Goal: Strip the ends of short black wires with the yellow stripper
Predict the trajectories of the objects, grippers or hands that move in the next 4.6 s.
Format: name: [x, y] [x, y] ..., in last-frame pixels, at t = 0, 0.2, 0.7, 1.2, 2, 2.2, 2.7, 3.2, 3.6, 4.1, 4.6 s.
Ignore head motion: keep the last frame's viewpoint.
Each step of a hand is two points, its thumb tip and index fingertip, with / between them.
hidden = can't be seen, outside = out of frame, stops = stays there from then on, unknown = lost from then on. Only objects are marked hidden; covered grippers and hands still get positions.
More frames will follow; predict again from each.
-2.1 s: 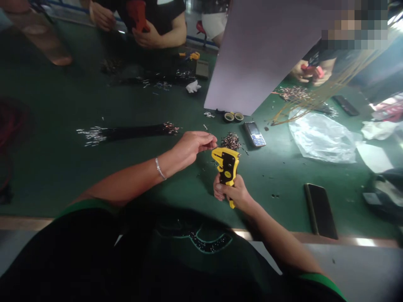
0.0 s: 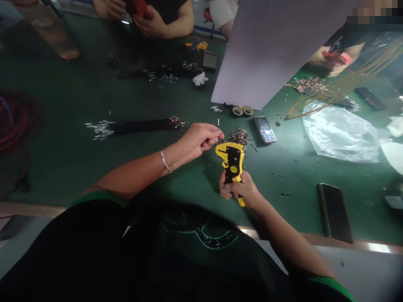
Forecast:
yellow and black wire stripper: [233, 164] [235, 163] [233, 163] [233, 163] [236, 163] [237, 163] [234, 163] [235, 162] [234, 163] [240, 165] [249, 157]
short black wire: [219, 129] [220, 130] [218, 130] [219, 131] [219, 132] [220, 132] [218, 132] [218, 131] [218, 130] [212, 125] [213, 117]
left hand: [226, 133]/[223, 139] [227, 133]/[223, 139] [229, 131]/[221, 138] [227, 132]/[220, 139] [224, 133]/[220, 139] [223, 133]/[220, 139] [222, 132]/[220, 138] [224, 132]/[219, 138] [223, 129]/[218, 136] [213, 121]/[209, 126] [219, 115]/[216, 122]
right hand: [223, 188]/[225, 182] [224, 188]/[225, 181] [225, 190]/[225, 183] [226, 191]/[225, 184] [229, 191]/[226, 182] [229, 191]/[226, 183] [229, 192]/[226, 182] [227, 190]/[225, 181] [227, 192]/[224, 182] [232, 193]/[229, 182] [237, 185]/[233, 172]

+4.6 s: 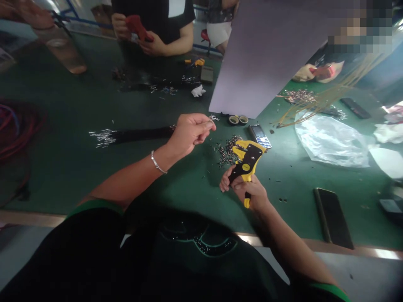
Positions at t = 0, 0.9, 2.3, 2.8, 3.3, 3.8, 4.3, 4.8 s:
yellow and black wire stripper: [247, 163] [265, 158] [270, 160] [265, 160] [252, 162] [249, 162] [249, 164] [248, 166]
short black wire: [212, 126] [240, 162] [233, 174] [230, 162] [231, 158] [236, 165] stops
left hand: [218, 124]/[215, 130] [239, 160]/[242, 164] [236, 177]/[240, 164] [234, 161]/[230, 166] [232, 157]/[230, 164] [234, 164]/[232, 175] stops
right hand: [237, 190]/[233, 177] [250, 176]/[245, 167] [246, 175]/[249, 170] [244, 178]/[244, 168] [234, 181]/[232, 168] [230, 182]/[233, 182] [232, 183]/[233, 182] [231, 182]/[232, 176]

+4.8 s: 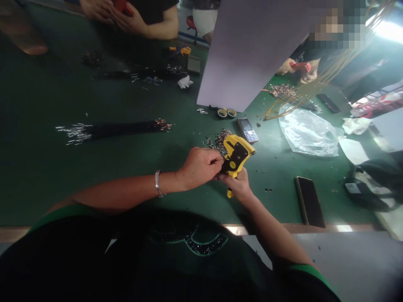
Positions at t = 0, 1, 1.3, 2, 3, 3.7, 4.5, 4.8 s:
yellow and black wire stripper: [236, 159] [231, 160] [231, 158] [228, 153] [235, 152] [233, 157] [229, 156] [235, 155]
short black wire: [223, 160] [222, 161] [222, 159] [218, 155] [213, 141] [208, 137] [206, 133] [211, 138]
left hand: [220, 161]/[221, 170] [218, 160]/[219, 169] [219, 161]/[220, 168] [218, 157]/[218, 161] [212, 143]/[213, 144] [206, 137]/[207, 137] [205, 133]/[204, 133] [208, 139]/[209, 139]
right hand: [220, 176]/[220, 171] [216, 169]/[220, 176] [215, 166]/[219, 175] [215, 164]/[220, 167] [224, 165]/[223, 163] [223, 176]/[219, 160] [227, 183]/[218, 165] [232, 184]/[222, 166]

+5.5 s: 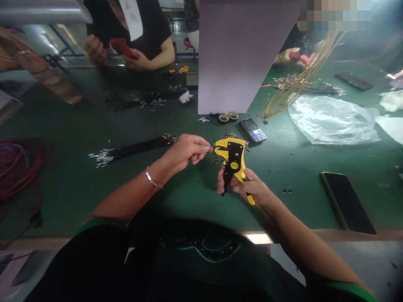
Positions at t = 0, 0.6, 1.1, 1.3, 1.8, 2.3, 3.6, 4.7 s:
right hand: [234, 191]/[223, 176] [232, 192]/[222, 178] [230, 191]/[224, 180] [230, 190]/[225, 180] [227, 187]/[226, 182] [221, 186]/[223, 181] [222, 179]/[224, 176] [226, 185]/[222, 174]

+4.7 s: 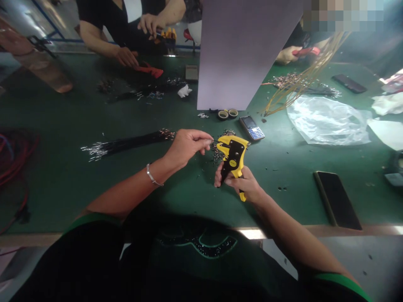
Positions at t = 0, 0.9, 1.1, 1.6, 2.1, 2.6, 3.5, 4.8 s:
short black wire: [213, 140] [215, 143] [216, 143] [215, 142] [215, 143] [216, 144] [222, 155] [222, 157]
left hand: [213, 142]/[214, 141] [214, 145]/[215, 142] [214, 146]/[215, 142] [213, 144]/[214, 142] [215, 146]/[216, 142] [214, 146]/[217, 143] [218, 156]/[224, 157] [219, 159]/[226, 162]
right hand: [225, 182]/[221, 171] [225, 182]/[222, 172] [226, 182]/[222, 173] [227, 181]/[223, 171] [225, 179]/[223, 168] [226, 179]/[222, 168] [225, 178]/[223, 167] [223, 174]/[225, 171]

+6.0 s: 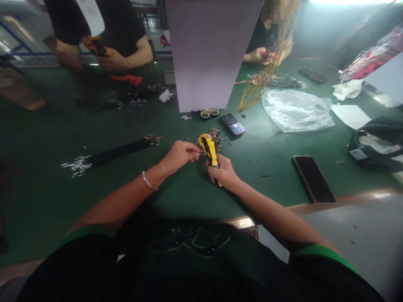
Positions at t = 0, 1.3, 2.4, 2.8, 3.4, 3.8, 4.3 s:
yellow and black wire stripper: [210, 152] [208, 152] [218, 149] [216, 155] stops
short black wire: [201, 152] [199, 151] [188, 141] [192, 144] [194, 145] stops
left hand: [199, 155]/[202, 153] [199, 154]/[199, 152] [188, 142]/[187, 142] [190, 144]/[190, 145] [195, 148]/[195, 149] stops
right hand: [209, 170]/[209, 164] [206, 166]/[208, 165] [215, 173]/[208, 163] [214, 180]/[205, 169] stops

